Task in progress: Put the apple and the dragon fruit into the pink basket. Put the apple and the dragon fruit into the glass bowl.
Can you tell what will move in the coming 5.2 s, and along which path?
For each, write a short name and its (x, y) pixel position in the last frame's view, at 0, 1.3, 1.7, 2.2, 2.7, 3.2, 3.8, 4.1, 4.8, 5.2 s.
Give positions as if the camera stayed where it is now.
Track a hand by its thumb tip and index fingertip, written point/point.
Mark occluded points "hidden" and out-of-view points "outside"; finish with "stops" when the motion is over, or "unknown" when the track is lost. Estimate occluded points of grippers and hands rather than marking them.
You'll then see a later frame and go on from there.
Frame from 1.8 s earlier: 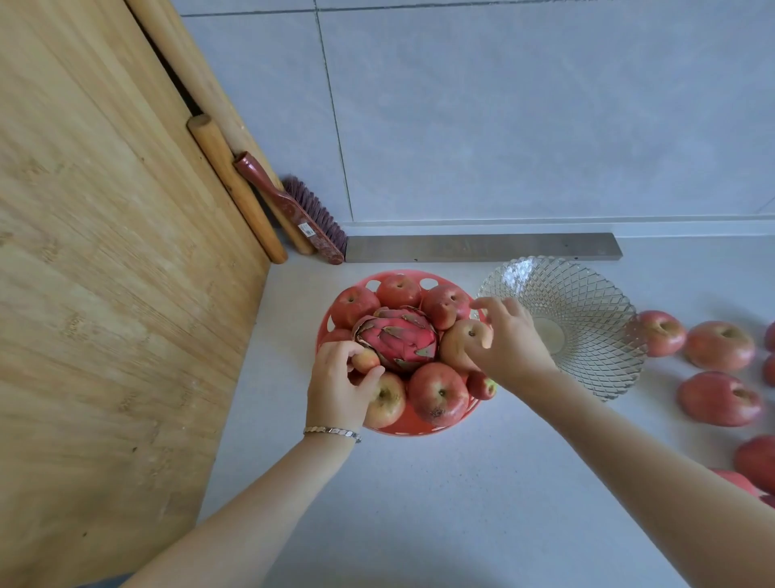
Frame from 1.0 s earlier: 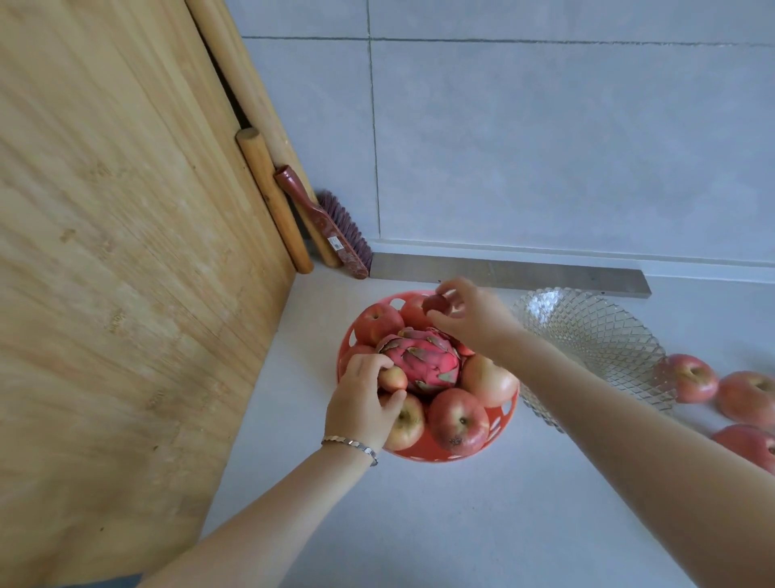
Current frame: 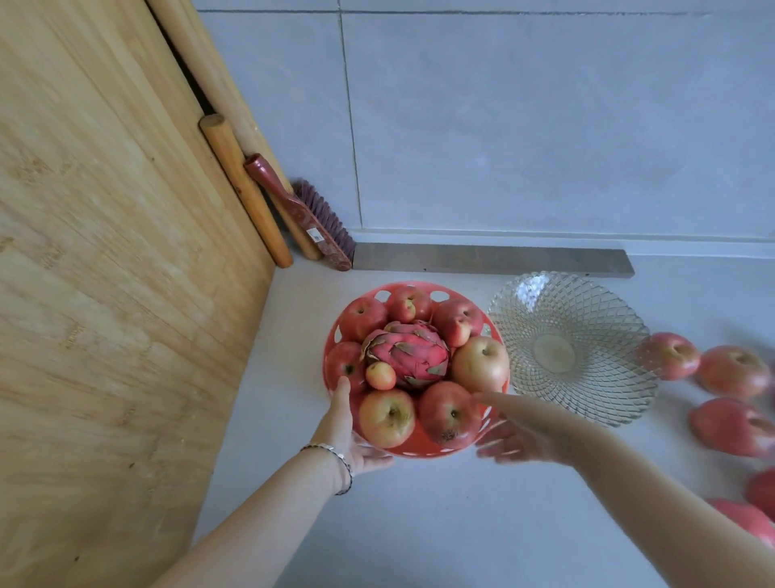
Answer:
pink plastic basket: (415, 370) (401, 295) stops
patterned glass bowl: (567, 349) (585, 354) (579, 368) (596, 430) (610, 433) stops
red apple: (742, 521) (742, 521) (742, 521) (734, 533) outside (610, 417) (603, 419) (609, 422) stops
red apple: (764, 491) (764, 491) (764, 491) (764, 491) (764, 491) (767, 490) outside (718, 423) (573, 403) (556, 353)
red apple: (731, 426) (731, 426) (731, 426) (731, 426) (731, 426) (731, 426) (731, 426) (731, 426) (727, 424) (704, 465)
left hand: (349, 375)/(380, 404) (555, 399)/(524, 386) (558, 426)/(523, 409) (581, 515)/(537, 478) outside (637, 447)/(595, 387) (628, 445)/(581, 381) (680, 392)/(608, 351) (637, 433)/(596, 383) (604, 368)/(559, 332)
right hand: (468, 402)/(480, 427) (676, 456)/(663, 437) outside/(768, 477) (736, 564)/(714, 494) (771, 485)/(738, 483) outside outside (733, 448)/(742, 375) (717, 450)/(720, 395) (696, 502)/(678, 428)

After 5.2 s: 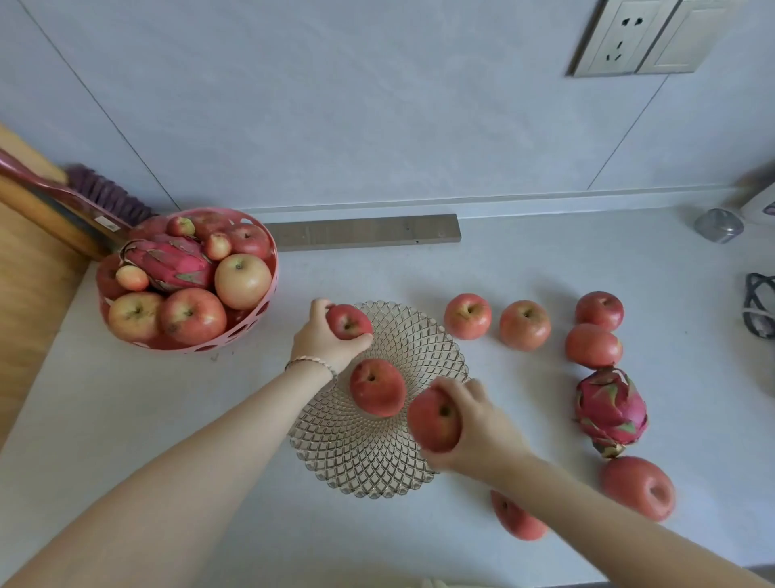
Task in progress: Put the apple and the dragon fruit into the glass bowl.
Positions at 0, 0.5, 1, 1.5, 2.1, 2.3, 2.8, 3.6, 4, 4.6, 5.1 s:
red apple: (349, 325) (371, 327) (345, 335) (330, 393) (330, 404) (336, 404) (336, 400) hidden hidden (332, 404) (332, 404)
red apple: (435, 419) (399, 438) (427, 408) (420, 371) (433, 379) stops
red-yellow apple: (467, 315) (467, 315) (467, 315) (467, 315) (467, 315) (467, 315) (467, 315) (468, 315) (471, 300) (339, 339) (344, 341)
orange-red apple: (524, 325) (524, 325) (524, 325) (524, 325) (524, 325) (524, 325) (524, 325) (521, 320) (527, 311) (445, 328) (414, 326)
left hand: (373, 336)/(339, 304) (391, 345)/(368, 308) (367, 354)/(341, 312) (348, 416)/(328, 363) (351, 420)/(331, 362) (357, 416)/(331, 360) (357, 420)/(339, 359) (463, 330)/(460, 289) (484, 320)/(480, 274) (355, 361)/(348, 310) (356, 359)/(354, 310)
right hand: (423, 456)/(425, 387) (394, 472)/(391, 400) (423, 445)/(417, 377) (418, 402)/(411, 341) (367, 417)/(363, 356) (359, 405)/(378, 357) (379, 418)/(380, 349) (505, 336)/(522, 296) (508, 329)/(530, 280) (420, 356)/(438, 296) (390, 353)/(409, 291)

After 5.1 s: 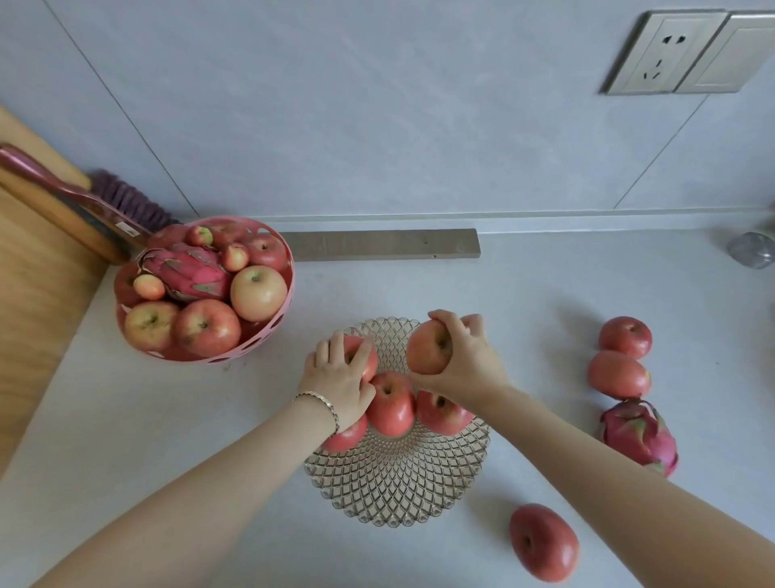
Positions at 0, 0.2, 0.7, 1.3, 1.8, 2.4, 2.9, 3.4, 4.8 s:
red apple: (391, 405) (391, 405) (391, 405) (391, 427) (399, 428) stops
red apple: (444, 409) (444, 409) (444, 409) (444, 409) (446, 423) (458, 430) stops
red-yellow apple: (357, 358) (356, 356) (357, 358) (368, 370) stops
orange-red apple: (431, 348) (408, 343) (412, 352) (418, 369) (427, 373) stops
red apple: (544, 542) (544, 542) (544, 542) (544, 542) (544, 542) (536, 538) (527, 468) (383, 466) (369, 470)
left hand: (369, 378)/(369, 328) (377, 373)/(370, 331) (395, 391)/(371, 337) (395, 400)/(375, 344) (348, 445)/(332, 372) (393, 484)/(382, 485) (375, 503)/(389, 481) (373, 476)/(373, 439) (383, 492)/(374, 429)
right hand: (405, 377)/(427, 312) (387, 366)/(402, 310) (412, 348)/(424, 323) (412, 360)/(423, 331) (433, 453)/(451, 385) (517, 561)/(520, 482) (506, 504)/(517, 444) (353, 488)/(392, 447) (623, 525)/(663, 501)

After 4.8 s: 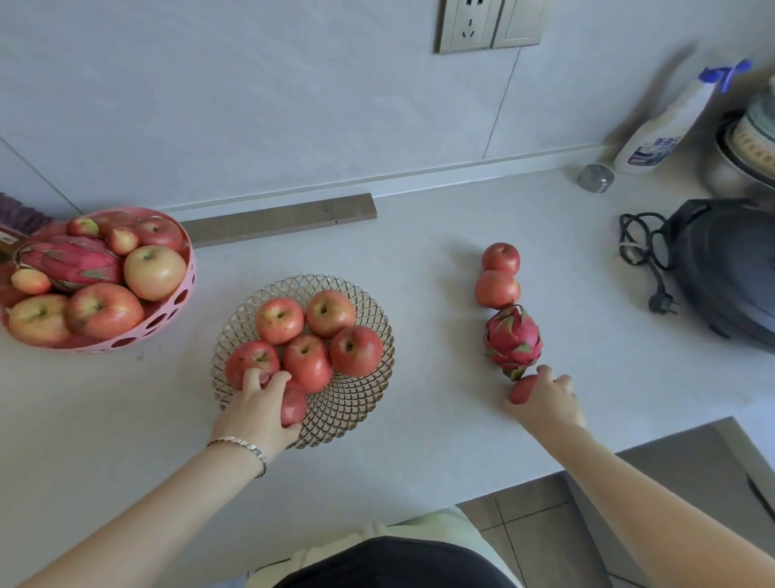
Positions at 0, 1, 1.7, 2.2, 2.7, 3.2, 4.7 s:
red apple: (528, 393) (333, 397) (339, 379) stops
red apple: (498, 289) (498, 289) (498, 289) (498, 289) (498, 289) (498, 289) (445, 257)
left hand: (301, 419)/(287, 370) (299, 430)/(262, 403) (309, 419)/(254, 362) (296, 410)/(272, 394) (298, 410)/(276, 397) (301, 412)/(262, 394) (396, 306)/(388, 244)
right hand: (509, 402)/(538, 377) (320, 429)/(318, 366) (324, 414)/(369, 344) (331, 405)/(369, 350) (327, 404)/(354, 377) (331, 405)/(358, 370) (427, 259)/(444, 247)

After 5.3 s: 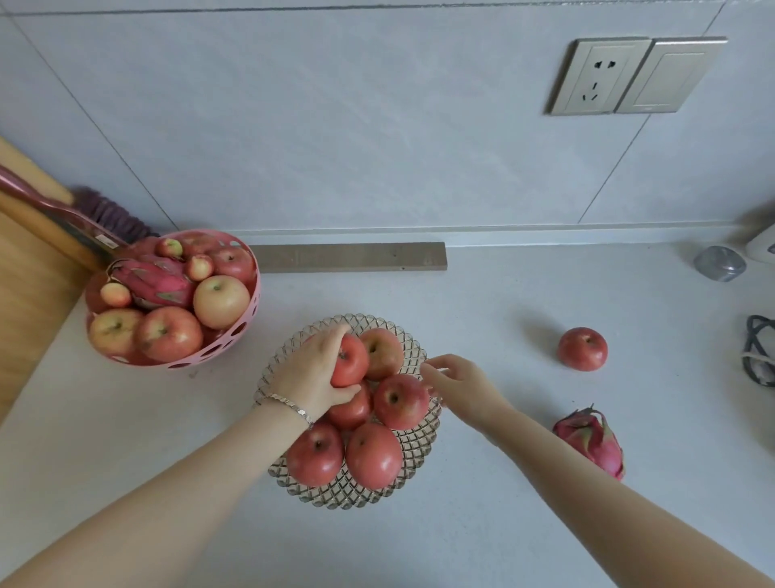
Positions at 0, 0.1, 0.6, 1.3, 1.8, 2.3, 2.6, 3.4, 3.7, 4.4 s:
red apple: (582, 349) (582, 349) (578, 342) (357, 402) (306, 412) (310, 406) (312, 404) (310, 415) (311, 416) (311, 407)
pink dragon fruit: (590, 444) (590, 444) (590, 444) (590, 444) (590, 444) (590, 444) (590, 444) (407, 399) (368, 396) (378, 399)
left hand: (359, 385)/(350, 326) (359, 385)/(349, 331) (358, 387)/(344, 317) (386, 438)/(370, 355) (326, 433)/(303, 373) (337, 418)/(299, 361) (337, 408)/(312, 354) (325, 385)/(342, 347) (328, 385)/(347, 350) (310, 387)/(265, 365)
right hand: (418, 367)/(415, 373) (437, 369)/(433, 371) (552, 355)/(569, 326) (368, 369)/(351, 381) (342, 398)/(354, 347) (350, 389)/(353, 325) (474, 392)/(495, 349) (388, 363)/(423, 343) (344, 374)/(391, 354) (400, 411)/(417, 426)

